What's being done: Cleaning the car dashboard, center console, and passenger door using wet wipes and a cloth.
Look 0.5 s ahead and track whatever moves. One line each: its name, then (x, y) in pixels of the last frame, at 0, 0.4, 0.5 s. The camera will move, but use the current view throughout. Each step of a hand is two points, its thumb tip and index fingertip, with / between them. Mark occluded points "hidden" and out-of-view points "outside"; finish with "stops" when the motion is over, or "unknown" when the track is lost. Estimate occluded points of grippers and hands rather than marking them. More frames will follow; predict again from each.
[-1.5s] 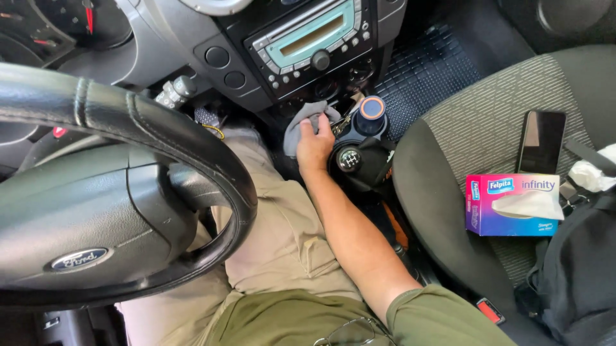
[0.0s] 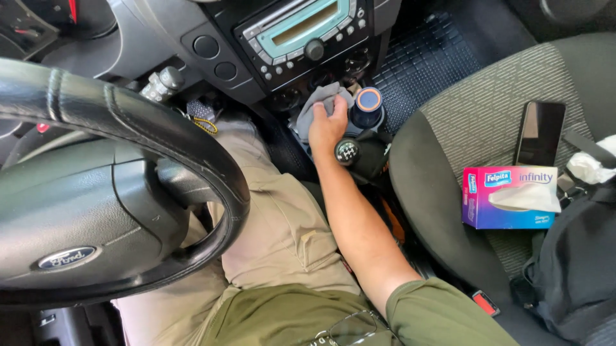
gray cloth: (321, 104) (344, 87) (340, 80)
right hand: (319, 103)/(335, 94) (333, 92)/(360, 83) (326, 93)/(352, 81)

